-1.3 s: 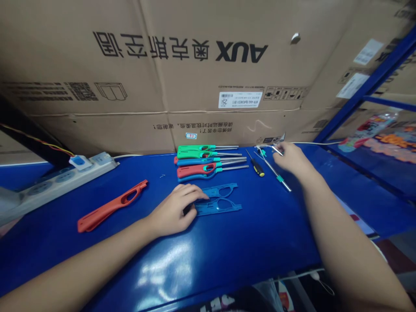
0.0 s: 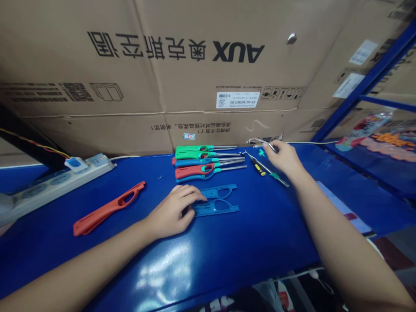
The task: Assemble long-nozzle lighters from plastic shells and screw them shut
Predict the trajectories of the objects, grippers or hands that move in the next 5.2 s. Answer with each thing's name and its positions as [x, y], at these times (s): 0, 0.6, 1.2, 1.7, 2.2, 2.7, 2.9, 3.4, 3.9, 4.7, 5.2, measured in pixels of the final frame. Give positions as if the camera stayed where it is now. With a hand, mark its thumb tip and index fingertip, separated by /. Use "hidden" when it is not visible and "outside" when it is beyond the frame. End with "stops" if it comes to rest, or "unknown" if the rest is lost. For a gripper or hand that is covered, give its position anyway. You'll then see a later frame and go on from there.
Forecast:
blue plastic lighter shell half: [208, 209] [203, 208] [199, 201] stops
metal nozzle tube with green collar and wires: [276, 151] [234, 176] [235, 179] [233, 185] [236, 197] [237, 199] [236, 201] [235, 199] [232, 201] [230, 201] [228, 199]
left hand: [189, 209]/[207, 202] [199, 207]/[200, 197] [204, 210]/[202, 198] [201, 200]/[204, 191] [199, 199]/[205, 195] [200, 203]/[206, 199] [200, 202]/[206, 199] [200, 200]/[205, 196] [200, 200]/[205, 197] [200, 209]/[210, 203] [200, 206]/[207, 200]
right hand: [264, 146]/[266, 152] [231, 179]/[228, 176] [232, 182]/[230, 180] [230, 187]/[229, 188] [233, 200]/[231, 202] [234, 203]/[235, 206] [233, 202]/[238, 207] [229, 203]/[224, 199] [215, 206]/[216, 206] [215, 204]/[217, 202] [216, 201]/[219, 199]

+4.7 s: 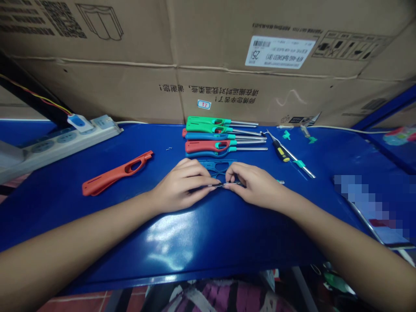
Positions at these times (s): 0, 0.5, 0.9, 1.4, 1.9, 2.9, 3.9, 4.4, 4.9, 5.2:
left hand: [211, 188]/[222, 184] [211, 185]/[219, 180] [209, 177]/[216, 174] [213, 180]/[217, 177] [213, 190]/[218, 173] [217, 193]/[222, 184] [213, 197]/[227, 190] stops
right hand: [226, 185]/[229, 183] [229, 182]/[232, 181] [229, 187]/[230, 185] [230, 188]/[230, 187] [236, 188]/[236, 187] [229, 182]/[230, 185] [240, 193]/[247, 199] [235, 189]/[235, 189] [238, 191]/[236, 189] [236, 185]/[237, 188]

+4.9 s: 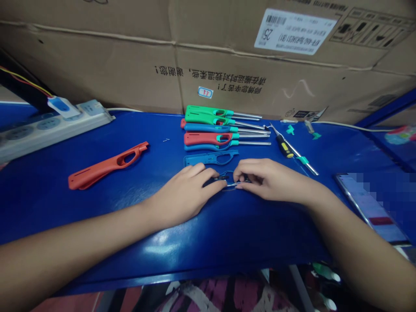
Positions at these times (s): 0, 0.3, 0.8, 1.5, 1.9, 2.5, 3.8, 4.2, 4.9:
blue plastic lighter shell half: [214, 181] [214, 181] [219, 180] [213, 181] [214, 180] [216, 179] [229, 179] [229, 177] [210, 185]
metal nozzle tube with green collar and wires: [246, 181] [246, 180] [246, 181] [246, 182] [246, 182] [248, 184] [255, 180] stops
small green plastic trigger: [291, 130] [291, 130] [291, 130] [291, 130] [291, 130] [291, 130] [295, 131] [259, 160] [232, 179]
right hand: [239, 187]/[237, 186] [237, 181]/[239, 184] [239, 182]/[238, 186] [239, 186]/[234, 188] [238, 186]/[234, 190] [238, 186]/[237, 192] [290, 136]/[286, 133] [262, 161]/[260, 161] [239, 182]/[243, 181]

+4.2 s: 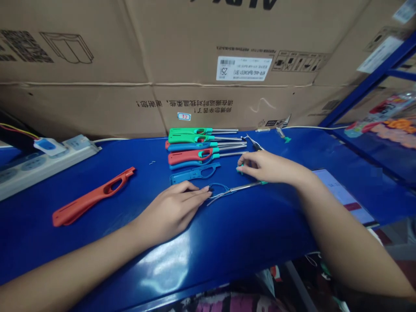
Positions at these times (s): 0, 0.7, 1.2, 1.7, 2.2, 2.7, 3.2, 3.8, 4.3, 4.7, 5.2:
blue plastic lighter shell half: [212, 190] [196, 199] [193, 200] [193, 201] [191, 201] [193, 198] [193, 198] [193, 201] [201, 194] stops
metal nozzle tube with green collar and wires: [244, 187] [244, 187] [244, 187] [244, 187] [244, 187] [230, 191] [232, 184] stops
small green plastic trigger: [240, 169] [216, 191] [210, 192] [210, 193] [208, 194] [208, 195] [203, 193] [205, 196] [207, 192] stops
left hand: [200, 204]/[215, 194] [202, 203]/[210, 191] [203, 203]/[208, 193] [203, 204]/[207, 193] [202, 203]/[209, 187] [204, 198]/[203, 199] [200, 197]/[204, 185] [200, 203]/[204, 192] [204, 206]/[207, 201] stops
right hand: [242, 170]/[241, 170] [223, 192]/[226, 191] [219, 193]/[221, 196] [220, 195]/[223, 198] [216, 198]/[212, 185] [216, 201]/[208, 188] [216, 202]/[209, 201] [210, 202]/[206, 199] [218, 194]/[221, 192] [221, 194]/[224, 195] [220, 192]/[221, 192]

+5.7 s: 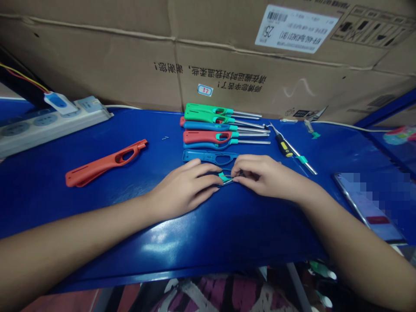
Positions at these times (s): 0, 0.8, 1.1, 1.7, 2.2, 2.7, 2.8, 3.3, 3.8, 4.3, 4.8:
blue plastic lighter shell half: [214, 177] [211, 177] [211, 177] [217, 176] [213, 181] [213, 181] [209, 180] [207, 181] [210, 184] stops
metal nozzle tube with green collar and wires: [247, 175] [251, 179] [261, 180] [261, 180] [261, 180] [261, 180] [262, 177] [258, 176] stops
clear lighter gas tank: [309, 127] [309, 127] [310, 124] [311, 121] [238, 136] [218, 161] [217, 160] [207, 161] [210, 165] [211, 175] [209, 173]
left hand: [217, 190]/[222, 185] [214, 188]/[222, 185] [213, 188]/[223, 185] [215, 188]/[224, 186] [218, 170]/[218, 158] [211, 161]/[210, 164] [211, 162]/[207, 164] [211, 168]/[208, 162] [208, 164]/[217, 167] [212, 174]/[221, 173] [211, 170]/[219, 174]
right hand: [236, 179]/[234, 181] [244, 175]/[241, 170] [281, 132]/[278, 124] [298, 124]/[305, 120] [236, 144]/[239, 144] [226, 187]/[224, 178] [226, 188]/[223, 182] [222, 180]/[221, 178] [224, 174]/[227, 176] [221, 180]/[224, 178] [224, 176]/[225, 177]

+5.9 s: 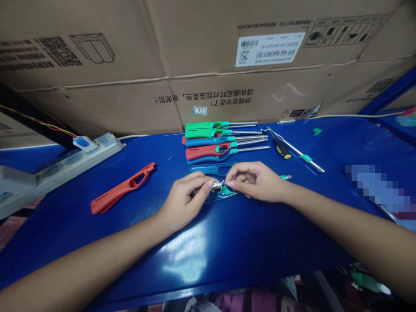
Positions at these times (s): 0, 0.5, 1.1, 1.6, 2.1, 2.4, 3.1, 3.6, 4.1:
clear lighter gas tank: [211, 186] [211, 187] [212, 189] [215, 184] [216, 189] [213, 184] [201, 198] stops
left hand: [214, 183]/[222, 186] [216, 185]/[223, 185] [216, 186]/[224, 186] [219, 189]/[221, 180] [220, 193]/[225, 186] [217, 188]/[222, 180] [208, 205]/[211, 193] [204, 204]/[207, 198] [204, 199]/[206, 197]
right hand: [226, 186]/[229, 186] [225, 186]/[228, 186] [223, 187]/[227, 188] [226, 176]/[231, 178] [224, 183]/[230, 184] [225, 178]/[229, 180] [225, 180]/[224, 183] [229, 208]/[214, 194] unknown

